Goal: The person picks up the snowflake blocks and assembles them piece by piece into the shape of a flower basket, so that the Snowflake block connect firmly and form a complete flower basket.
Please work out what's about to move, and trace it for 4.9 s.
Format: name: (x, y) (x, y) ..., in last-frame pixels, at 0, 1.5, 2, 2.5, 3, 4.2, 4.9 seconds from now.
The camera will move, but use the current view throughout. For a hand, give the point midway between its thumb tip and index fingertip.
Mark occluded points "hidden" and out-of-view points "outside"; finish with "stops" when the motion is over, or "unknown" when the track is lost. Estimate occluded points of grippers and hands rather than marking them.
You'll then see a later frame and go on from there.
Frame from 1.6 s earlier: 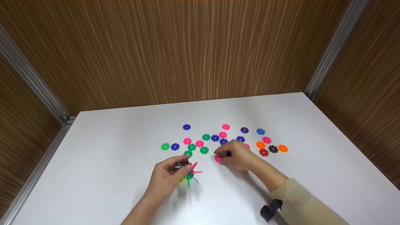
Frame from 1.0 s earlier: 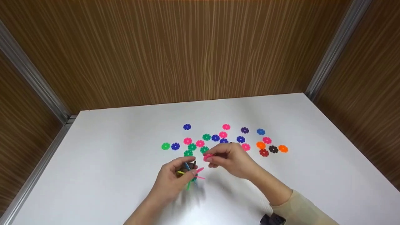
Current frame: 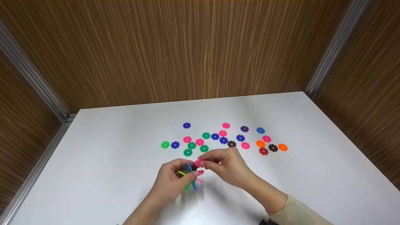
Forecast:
pink snowflake block: (199, 162) (189, 160) (189, 162) (189, 164) (193, 168) (181, 164) (180, 166)
dark blue snowflake block: hidden (234, 156) (213, 157) (200, 164) (201, 167) (192, 159) (190, 159)
dark brown snowflake block: (232, 144) (232, 144) (232, 144) (232, 144) (232, 144) (231, 150) (205, 160)
right hand: (202, 161) (238, 156) (217, 155) (204, 164) (203, 165) (231, 148) (209, 158)

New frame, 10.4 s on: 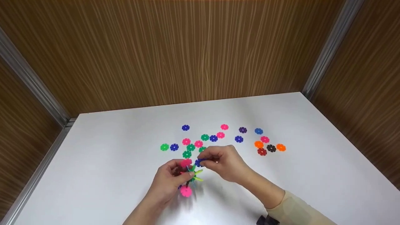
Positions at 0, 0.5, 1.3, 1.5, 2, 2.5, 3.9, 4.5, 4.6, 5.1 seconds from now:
multicolored snowflake block assembly: (190, 176) (189, 174) (178, 168) (179, 167) (179, 167) (183, 169) (173, 163) (172, 162) (173, 162) (178, 163)
pink snowflake block: (186, 192) (185, 189) (176, 182) (176, 181) (179, 181) (183, 184) (174, 178) (174, 176) (174, 176) (181, 177)
pink snowflake block: (186, 163) (185, 162) (173, 155) (172, 155) (171, 156) (174, 159) (162, 155) (161, 154) (162, 154) (166, 156)
dark blue snowflake block: (199, 162) (195, 161) (183, 154) (183, 153) (182, 152) (184, 155) (173, 149) (172, 148) (173, 148) (176, 149)
green snowflake block: (202, 149) (203, 151) (204, 153) (203, 154) (207, 156) (196, 160) (183, 151) (182, 150) (182, 150) (186, 151)
pink snowflake block: (199, 144) (199, 144) (199, 144) (199, 144) (199, 144) (199, 144) (199, 144) (198, 145) (201, 146) (195, 160)
left hand: (196, 166) (193, 164) (182, 158) (183, 158) (183, 158) (185, 161) (176, 154) (175, 153) (176, 153) (181, 155)
right hand: (201, 161) (200, 156) (206, 151) (208, 154) (206, 156) (198, 158) (202, 140) (199, 144) (200, 146) (198, 157)

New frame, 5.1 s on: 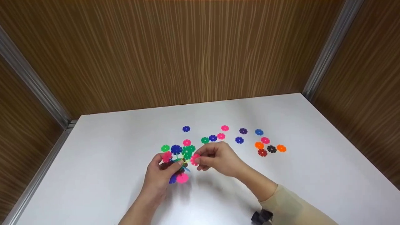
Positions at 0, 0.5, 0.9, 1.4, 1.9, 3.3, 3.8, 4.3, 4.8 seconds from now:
multicolored snowflake block assembly: (178, 164) (179, 164) (180, 164) (186, 170) (178, 164) (182, 168) (183, 170) (190, 151) (194, 158)
pink snowflake block: (182, 178) (184, 179) (186, 178) (197, 176) (190, 169) (195, 168) (196, 170) (202, 151) hidden
dark blue snowflake block: (173, 179) (175, 180) (178, 180) (191, 184) (184, 178) (192, 179) (191, 181) (193, 156) hidden
dark brown snowflake block: hidden hidden hidden (181, 183) (174, 178) (182, 183) (181, 184) (186, 161) hidden
dark blue snowflake block: (176, 149) (177, 150) (177, 149) (175, 163) (165, 159) (168, 167) (169, 169) (178, 168) (187, 167)
green snowflake block: (187, 152) (187, 151) (188, 151) (182, 156) (171, 151) (172, 158) (174, 160) (185, 162) (197, 163)
pink snowflake block: (195, 160) (194, 159) (193, 158) (192, 156) (182, 151) (181, 155) (185, 157) (195, 158) (206, 159)
green snowflake block: (191, 148) (191, 148) (191, 148) (191, 148) (191, 148) (193, 158) (191, 160) (206, 146) (207, 152)
right hand: (198, 158) (197, 158) (196, 157) (197, 150) (196, 145) (197, 156) (196, 159) (208, 146) (210, 152)

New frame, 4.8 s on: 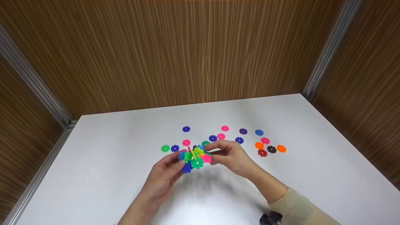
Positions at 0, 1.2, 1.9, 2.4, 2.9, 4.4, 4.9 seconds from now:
multicolored snowflake block assembly: (194, 158) (170, 154) (166, 156) (178, 164) (187, 174) (186, 181) (168, 164)
pink snowflake block: hidden hidden hidden (188, 157) hidden (197, 172) (176, 156)
dark blue snowflake block: hidden (168, 140) (167, 142) (181, 150) (187, 159) hidden (175, 148)
dark blue snowflake block: (187, 167) (161, 166) (152, 165) (165, 172) (176, 184) (175, 187) (157, 175)
green snowflake block: (197, 163) (172, 166) (161, 169) (171, 178) (184, 189) (180, 194) (164, 179)
pink snowflake block: (206, 159) (181, 161) (172, 166) (181, 176) (194, 185) (190, 192) (174, 174)
green snowflake block: (207, 153) (183, 149) (179, 156) (191, 166) (200, 173) (199, 181) (180, 163)
green snowflake block: (188, 157) (188, 157) (186, 159) (198, 158) (197, 156) (188, 164) (168, 148)
left hand: (188, 154) (167, 144) (162, 143) (178, 151) (190, 160) (192, 163) (171, 150)
right hand: (210, 152) (206, 143) (189, 157) (200, 157) (201, 154) (192, 159) (189, 140)

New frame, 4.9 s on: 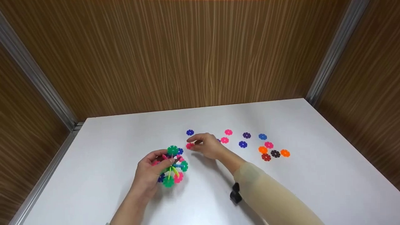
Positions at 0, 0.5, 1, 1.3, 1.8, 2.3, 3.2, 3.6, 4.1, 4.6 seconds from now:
multicolored snowflake block assembly: (172, 167) (175, 167) (182, 169) (186, 171) (186, 176) (185, 174) (190, 175) stops
dark brown snowflake block: hidden hidden hidden (174, 164) (175, 168) (174, 166) (177, 179) (178, 184) stops
dark blue snowflake block: (161, 178) (164, 178) (172, 181) (178, 184) (178, 189) (180, 187) (192, 190) (196, 190) stops
green snowflake block: (168, 182) (172, 182) (180, 184) (186, 186) (187, 192) (189, 188) (201, 185) stops
pink snowflake block: (178, 178) (182, 177) (189, 179) (195, 180) (196, 185) (196, 181) (202, 174) stops
green snowflake block: (184, 166) (187, 166) (194, 167) (198, 168) (199, 173) (198, 169) (197, 164) (194, 162) stops
green snowflake block: (212, 150) (212, 150) (212, 150) (212, 150) (212, 150) (212, 150) (212, 150) (214, 161) (203, 159) (199, 162)
green snowflake block: (173, 151) (174, 151) (182, 152) (184, 155) (186, 160) (185, 158) (180, 165) (178, 168) stops
pink snowflake block: (190, 146) (195, 153) (193, 153) (196, 155) (196, 159) (195, 159) (190, 160) (186, 161) stops
left hand: (176, 153) (177, 152) (183, 153) (189, 155) (190, 161) (189, 158) (191, 160) stops
right hand: (193, 143) (195, 152) (193, 154) (195, 156) (198, 158) (198, 158) (207, 148) (212, 158) (203, 153) (199, 161)

